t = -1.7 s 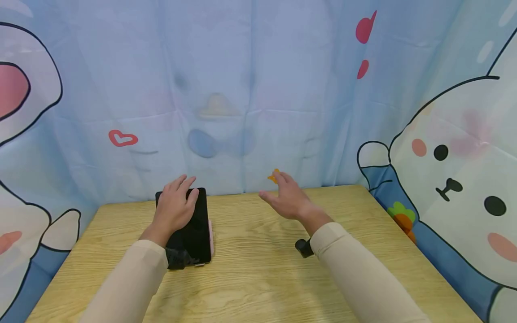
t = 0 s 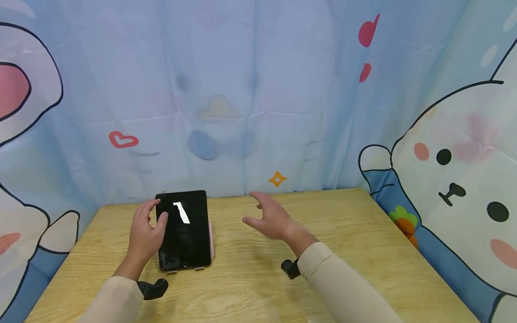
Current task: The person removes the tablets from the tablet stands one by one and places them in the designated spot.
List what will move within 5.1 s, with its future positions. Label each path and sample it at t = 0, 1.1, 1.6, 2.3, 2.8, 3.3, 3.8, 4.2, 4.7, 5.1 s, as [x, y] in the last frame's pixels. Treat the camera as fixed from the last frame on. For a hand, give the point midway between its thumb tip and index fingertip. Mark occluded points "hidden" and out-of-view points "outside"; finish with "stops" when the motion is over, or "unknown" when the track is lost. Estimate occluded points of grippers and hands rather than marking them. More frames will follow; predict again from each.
left hand: [181, 205] [180, 212] [181, 214] [185, 217] stops
right hand: [261, 204] [246, 215] [240, 218] [232, 219] [229, 219] [223, 219] [220, 219] stops

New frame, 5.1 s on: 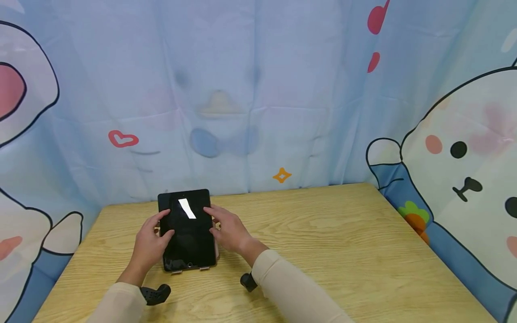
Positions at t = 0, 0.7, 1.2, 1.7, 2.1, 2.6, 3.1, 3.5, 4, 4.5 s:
black tablet: [187, 230] [186, 230] [186, 226] [189, 224] [191, 222] [194, 222] [200, 222] [207, 222] [215, 223] [222, 227]
left hand: [188, 218] [187, 217] [186, 214] [189, 211] [189, 209] [193, 208] [199, 207] [206, 206] [215, 207] [223, 209]
right hand: [223, 217] [223, 215] [223, 213] [225, 209] [226, 206] [230, 205] [236, 204] [242, 204] [250, 205] [258, 207]

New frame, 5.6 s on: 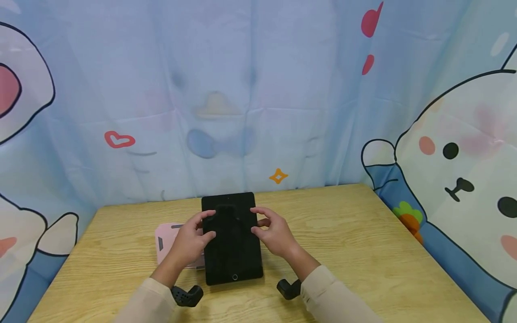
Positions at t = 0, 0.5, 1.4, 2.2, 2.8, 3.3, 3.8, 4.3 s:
black tablet: [231, 237] [236, 241] [241, 250] [243, 253] [244, 255] [246, 257] [248, 260] [251, 262]
left hand: [231, 219] [236, 223] [242, 231] [243, 234] [244, 235] [246, 238] [249, 240] [251, 242]
right hand: [266, 217] [270, 221] [275, 229] [276, 232] [276, 233] [279, 236] [280, 237] [282, 239]

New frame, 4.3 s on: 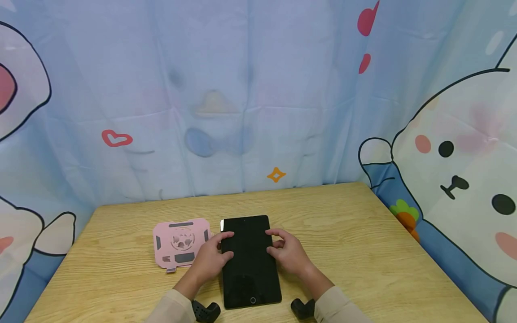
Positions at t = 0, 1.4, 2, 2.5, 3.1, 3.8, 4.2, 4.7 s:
black tablet: [249, 260] [253, 265] [254, 267] stops
left hand: [249, 241] [253, 244] [255, 246] stops
right hand: [280, 237] [284, 242] [286, 245] stops

